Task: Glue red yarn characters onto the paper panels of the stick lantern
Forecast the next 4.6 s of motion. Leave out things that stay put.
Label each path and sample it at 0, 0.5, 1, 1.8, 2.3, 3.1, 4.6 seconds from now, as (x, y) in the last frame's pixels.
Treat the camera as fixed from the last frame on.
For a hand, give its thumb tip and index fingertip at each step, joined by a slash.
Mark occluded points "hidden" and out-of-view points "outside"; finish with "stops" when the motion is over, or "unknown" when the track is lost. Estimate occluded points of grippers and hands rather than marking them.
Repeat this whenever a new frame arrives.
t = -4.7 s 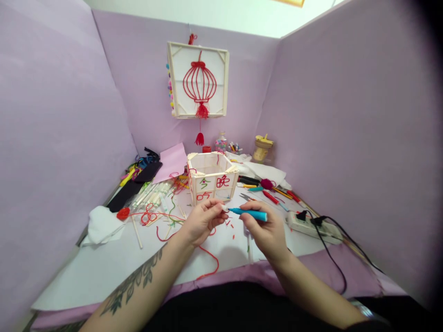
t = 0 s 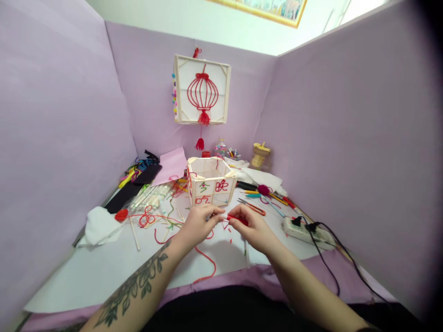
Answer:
blue marker: (210, 217) (211, 220) (222, 208) hidden hidden hidden (281, 196)
red marker: (237, 220) (232, 219) (231, 213) (278, 183) hidden hidden (280, 190)
teal pen: (253, 196) (253, 196) (253, 196) (253, 196) (253, 196) hidden (237, 187)
left hand: (224, 218)/(227, 214) (225, 219)/(229, 216) (219, 207)/(215, 196) (222, 209)/(219, 212) (224, 209)/(219, 213) (225, 210)/(221, 216) (215, 212)/(214, 207)
right hand: (229, 219)/(231, 221) (225, 221)/(230, 220) (226, 217)/(226, 215) (274, 188)/(275, 184) (258, 197)/(259, 195) (252, 195)/(253, 195) (238, 191)/(239, 194)

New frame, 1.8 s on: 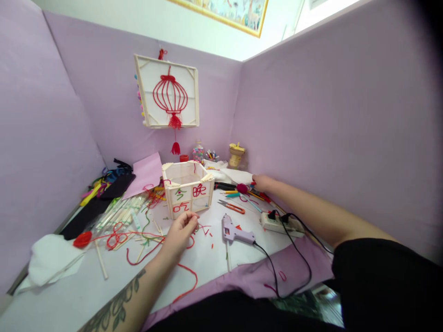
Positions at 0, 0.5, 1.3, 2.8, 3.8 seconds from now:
teal pen: (233, 196) (233, 196) hidden (214, 191) (216, 192)
right hand: (251, 187)/(252, 183) (237, 197)/(238, 195) (231, 196)/(232, 196) (215, 195)/(217, 197) (217, 196)/(219, 199)

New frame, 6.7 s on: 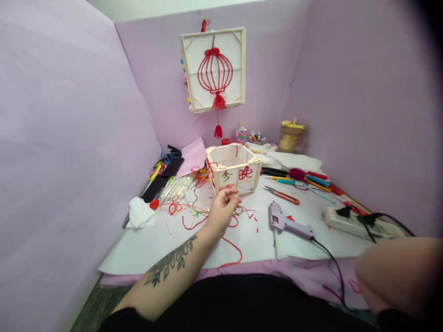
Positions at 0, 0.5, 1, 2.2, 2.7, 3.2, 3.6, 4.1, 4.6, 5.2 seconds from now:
dark red yarn ball: (296, 174) (296, 174) (296, 174) (296, 174) (296, 174) (296, 174) (291, 163) (217, 210) (180, 175) (189, 181)
left hand: (241, 195)/(237, 193) (229, 189)/(227, 187) (220, 193)/(213, 181) (218, 192)/(216, 192) (216, 184)/(211, 186) (218, 191)/(214, 192) (215, 195)/(214, 195) (225, 218)/(245, 187) (173, 167)/(183, 171) (193, 181)/(183, 173)

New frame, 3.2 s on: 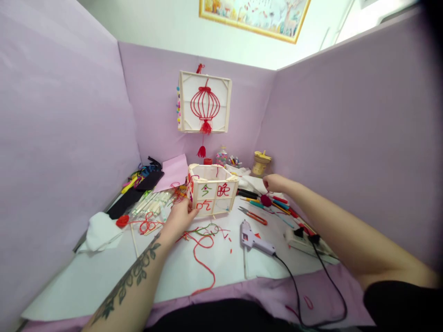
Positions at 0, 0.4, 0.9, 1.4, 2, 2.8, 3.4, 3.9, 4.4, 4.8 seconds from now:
dark red yarn ball: (266, 200) (262, 188) (202, 228) (164, 191) (170, 197) (176, 202) stops
left hand: (196, 209)/(192, 210) (193, 214)/(192, 214) (205, 237)/(224, 207) (157, 182)/(165, 187) (173, 198)/(163, 188) (208, 219)/(200, 228) (205, 210)/(202, 218) (212, 225)/(213, 214) (216, 232)/(214, 238) (213, 223)/(210, 230)
right hand: (262, 191)/(263, 189) (266, 195)/(262, 192) (209, 233)/(198, 226) (235, 227)/(230, 232) (239, 232)/(236, 237) (238, 228)/(233, 224) (213, 237)/(211, 230) (220, 233)/(218, 238) (221, 232)/(219, 238) (248, 210)/(243, 211)

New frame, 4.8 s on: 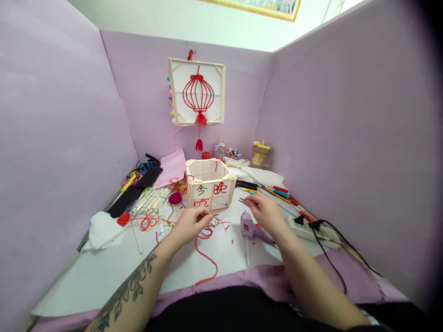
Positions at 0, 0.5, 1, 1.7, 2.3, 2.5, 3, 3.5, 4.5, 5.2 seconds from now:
stick lantern with yarn characters: (210, 185) (210, 185) (215, 183) (214, 178) stops
left hand: (213, 217)/(211, 223) (197, 211)/(197, 216) (201, 206)/(200, 210) (200, 204)/(201, 207) (197, 206)/(200, 206) (196, 203)/(197, 202) (233, 189)/(232, 194) (234, 191)/(234, 194) (232, 191)/(233, 194) (231, 190)/(233, 194)
right hand: (248, 201)/(243, 203) (232, 210)/(235, 193) (237, 198)/(234, 186) (240, 191)/(237, 181) (238, 193)/(237, 181) (236, 195)/(236, 182) (236, 196)/(236, 182) (237, 195)/(237, 181) (236, 195)/(234, 183) (234, 195)/(233, 183)

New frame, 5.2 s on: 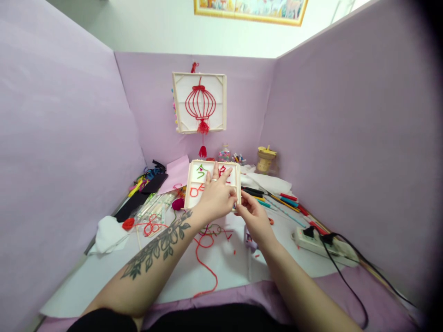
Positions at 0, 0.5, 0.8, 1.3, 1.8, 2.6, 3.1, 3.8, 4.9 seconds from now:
left hand: (232, 198)/(234, 202) (233, 199)/(235, 201) (234, 199)/(236, 201) (230, 188)/(232, 186) (214, 226)/(209, 225) (224, 173)/(216, 182) (219, 178)/(212, 175) (213, 222)/(215, 215) (217, 221)/(219, 218)
right hand: (236, 203)/(235, 190) (235, 203)/(233, 191) (234, 204)/(238, 193) (236, 208)/(239, 196) (237, 211)/(238, 196) (236, 212)/(236, 197) (237, 212)/(236, 197) (236, 210)/(237, 195) (243, 189)/(241, 191)

